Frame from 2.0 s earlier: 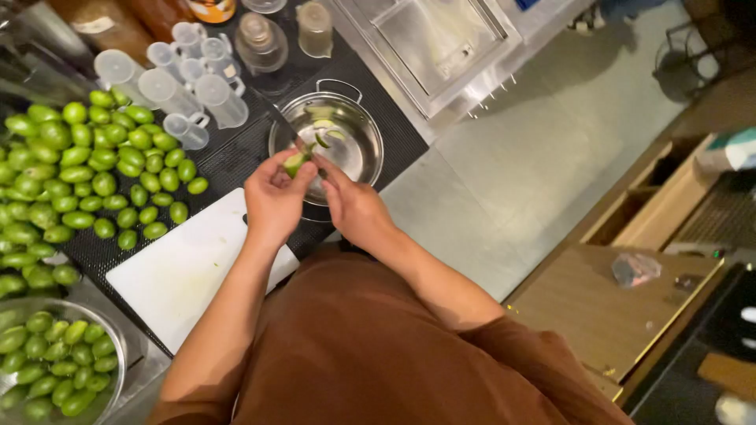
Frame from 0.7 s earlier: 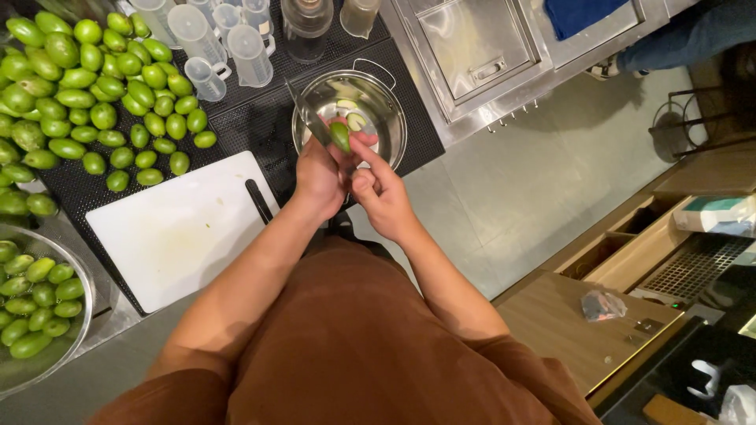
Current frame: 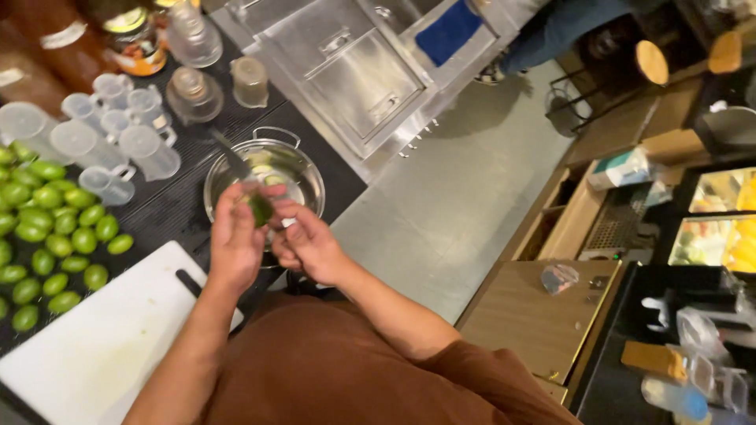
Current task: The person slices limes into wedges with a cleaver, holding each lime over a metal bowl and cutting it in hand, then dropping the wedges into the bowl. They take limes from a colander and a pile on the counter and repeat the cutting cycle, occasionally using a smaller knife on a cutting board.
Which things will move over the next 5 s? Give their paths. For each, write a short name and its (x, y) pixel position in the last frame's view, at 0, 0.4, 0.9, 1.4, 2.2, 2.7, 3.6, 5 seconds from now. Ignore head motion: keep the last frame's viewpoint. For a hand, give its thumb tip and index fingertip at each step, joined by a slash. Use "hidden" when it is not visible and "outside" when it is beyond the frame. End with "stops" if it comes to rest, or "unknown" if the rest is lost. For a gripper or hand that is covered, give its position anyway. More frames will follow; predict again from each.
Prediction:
steel cleaver with wooden handle: (240, 169) (247, 174) (253, 173) (245, 180) (271, 175) (232, 188) (251, 185) (233, 183)
green lime: (259, 209) (247, 219) (247, 213) (241, 212) (249, 208) (253, 209) (230, 228) (239, 233)
left hand: (239, 206)/(260, 187) (275, 216)/(275, 206) (262, 201)/(272, 202) (246, 194)/(264, 186) (232, 183)/(253, 185) (220, 192)/(261, 191) (239, 216)/(263, 194) (230, 208)/(259, 202)
right hand: (294, 228)/(274, 218) (299, 219)/(277, 226) (278, 230)/(281, 204) (275, 233)/(268, 206) (302, 217)/(284, 213) (285, 241)/(270, 214) (283, 233)/(263, 233) (266, 241)/(259, 239)

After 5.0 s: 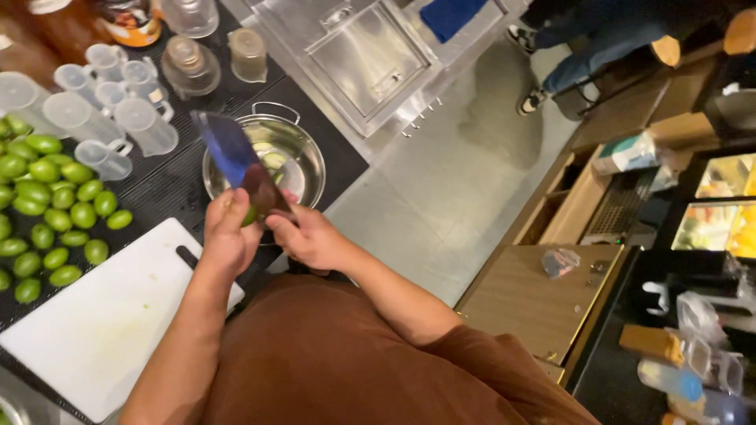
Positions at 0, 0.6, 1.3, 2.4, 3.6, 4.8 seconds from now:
steel cleaver with wooden handle: (240, 163) (227, 164) (225, 176) (293, 121) (320, 114) (269, 224)
green lime: (247, 214) (235, 204) (253, 204) (273, 197) (298, 192) (281, 200)
left hand: (238, 188)/(267, 183) (243, 185)/(259, 192) (240, 192)/(253, 190) (261, 182)/(276, 185) (305, 195)/(293, 175) (285, 207)/(269, 194)
right hand: (273, 223)/(266, 221) (266, 224)/(263, 198) (268, 226)/(273, 209) (282, 198)/(293, 168) (309, 182)/(314, 177) (324, 248)/(300, 192)

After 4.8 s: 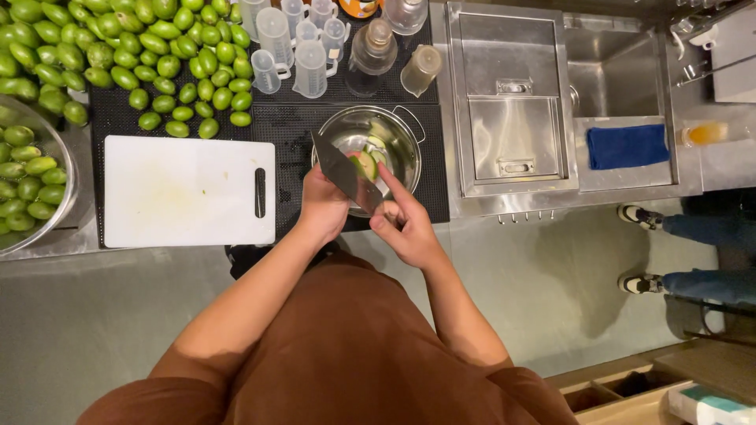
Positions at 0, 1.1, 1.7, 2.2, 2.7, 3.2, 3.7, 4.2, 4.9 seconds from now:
steel cleaver with wooden handle: (345, 174) (344, 160) (344, 169) (337, 150) (330, 174) (323, 177) (321, 184) (329, 164) (370, 127)
green lime: (364, 166) (371, 169) (370, 168) (364, 180) (368, 173) (368, 172) (369, 180) (372, 184) (338, 159)
left hand: (362, 174)/(358, 156) (363, 181)/(363, 166) (362, 186)/(359, 169) (351, 192)/(356, 175) (352, 188)/(359, 175) (355, 192)/(362, 171) (355, 191)/(363, 173) (350, 203)/(360, 167) (341, 172)/(343, 147)
right hand: (372, 221)/(383, 168) (369, 209)/(382, 160) (372, 214)/(381, 159) (380, 211)/(369, 166) (364, 216)/(377, 152) (358, 217)/(374, 155) (359, 222)/(374, 155) (362, 216)/(368, 164) (395, 169)/(379, 146)

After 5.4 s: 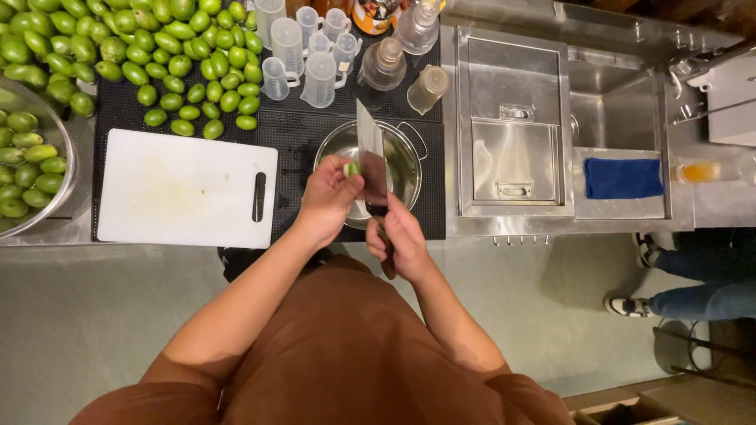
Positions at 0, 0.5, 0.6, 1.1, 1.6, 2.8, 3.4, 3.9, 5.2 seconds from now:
steel cleaver with wooden handle: (371, 153) (364, 154) (361, 158) (351, 157) (368, 161) (400, 160) (385, 140) (404, 138) (451, 122)
green lime: (351, 171) (351, 172) (347, 174) (350, 178) (358, 180) (372, 175) (372, 164) (358, 169) (356, 168)
left hand: (362, 178)/(358, 170) (337, 155)/(355, 158) (329, 155)/(361, 158) (328, 161)/(363, 172) (346, 168)/(368, 164) (390, 172)/(404, 160) (393, 159)/(388, 166) (344, 150)/(362, 154) (356, 171)/(353, 153)
right hand: (394, 212)/(366, 189) (384, 212)/(363, 183) (380, 215)/(365, 183) (373, 227)/(365, 186) (383, 227)/(373, 193) (414, 204)/(397, 207) (384, 198)/(394, 169) (397, 192)/(398, 174) (404, 176)/(414, 157)

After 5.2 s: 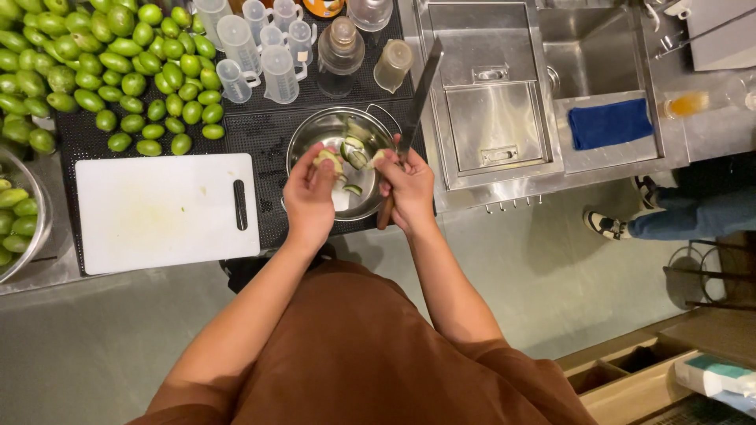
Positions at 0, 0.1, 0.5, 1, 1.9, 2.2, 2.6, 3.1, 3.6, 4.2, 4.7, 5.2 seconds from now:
steel cleaver with wooden handle: (419, 99) (424, 103) (370, 130) (328, 158) (319, 165) (322, 159) (321, 157) (308, 168) (307, 170) (310, 173) (315, 170) (321, 136)
green lime: (328, 162) (325, 161) (336, 160) (350, 163) (347, 169) (349, 168) (350, 167) (357, 170) (355, 170) (356, 174) (356, 179) (348, 174)
left hand: (329, 164)/(324, 146) (317, 162)/(318, 147) (327, 164)/(330, 147) (335, 174)/(342, 160) (334, 181)/(337, 157) (334, 178)/(340, 152) (337, 180)/(347, 153) (344, 182)/(347, 159) (351, 185)/(352, 152) (343, 189)/(348, 157) (340, 189)/(345, 170) (340, 185)/(340, 163)
right hand: (380, 162)/(387, 141) (380, 162)/(388, 141) (374, 182)/(378, 154) (351, 206)/(365, 156) (350, 213)/(354, 162) (355, 208)/(357, 159) (352, 209)/(357, 158) (348, 213)/(365, 143) (349, 213)/(363, 148) (350, 217)/(357, 159) (355, 215)/(353, 159) (359, 189)/(350, 154)

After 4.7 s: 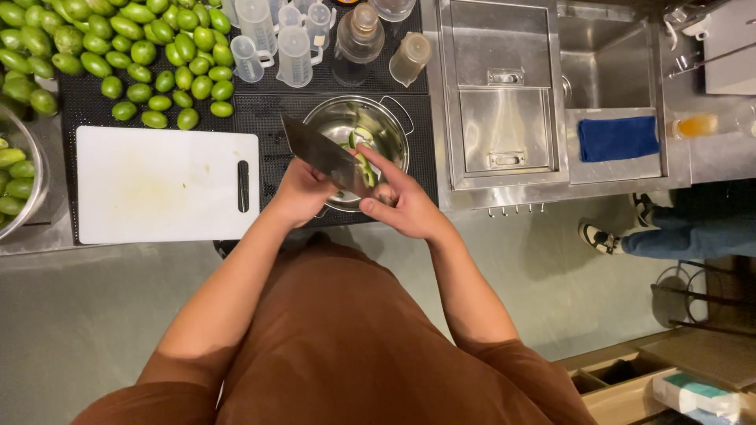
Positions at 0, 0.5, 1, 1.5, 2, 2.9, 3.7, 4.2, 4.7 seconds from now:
steel cleaver with wooden handle: (325, 157) (333, 122) (359, 106) (362, 122) (375, 108) (195, 189) (224, 177) (170, 189) (162, 174)
green lime: (364, 170) (356, 164) (326, 149) (203, 174) outside hidden hidden hidden hidden
green lime: hidden hidden hidden hidden hidden hidden (147, 149) (156, 183) (160, 187)
left hand: (347, 179)/(354, 159) (347, 175)/(349, 152) (323, 161)/(326, 134) (201, 181)/(199, 158) outside (145, 80)/(150, 77) (156, 158)/(154, 134) (158, 193)/(153, 185) (160, 198)/(158, 191)
right hand: (362, 206)/(363, 149) (368, 180)/(360, 144) (383, 161)/(376, 136) (374, 164)/(364, 152) (361, 150)/(367, 152) (174, 226)/(202, 205) (225, 220)/(247, 201) (199, 237)/(200, 217) (192, 217)/(197, 210)

